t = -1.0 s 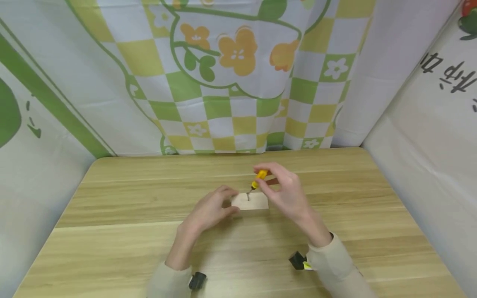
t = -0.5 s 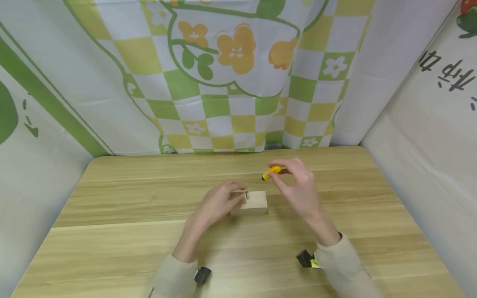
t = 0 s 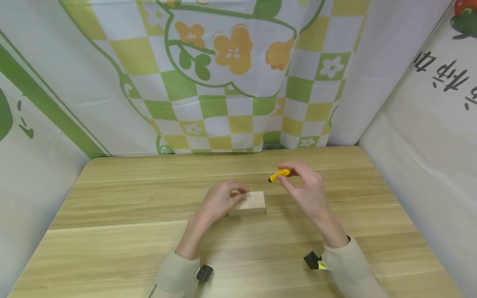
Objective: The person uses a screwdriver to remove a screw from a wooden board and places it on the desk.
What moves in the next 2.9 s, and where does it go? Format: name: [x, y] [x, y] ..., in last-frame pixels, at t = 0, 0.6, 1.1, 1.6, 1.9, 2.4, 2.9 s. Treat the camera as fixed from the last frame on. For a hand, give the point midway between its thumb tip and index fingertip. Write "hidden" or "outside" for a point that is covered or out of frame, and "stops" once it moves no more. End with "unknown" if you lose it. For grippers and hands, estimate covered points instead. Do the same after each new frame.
yellow screwdriver: [277, 175] [287, 180] [294, 188] [294, 191] [294, 193] [292, 199] [291, 203]
small metal screw: [245, 195] [246, 195] [245, 195] [229, 194] [221, 195] [222, 199] [222, 206]
left hand: [241, 194] [241, 195] [239, 192] [223, 190] [216, 192] [215, 197] [216, 204]
right hand: [270, 173] [283, 182] [289, 190] [290, 193] [290, 195] [289, 203] [286, 208]

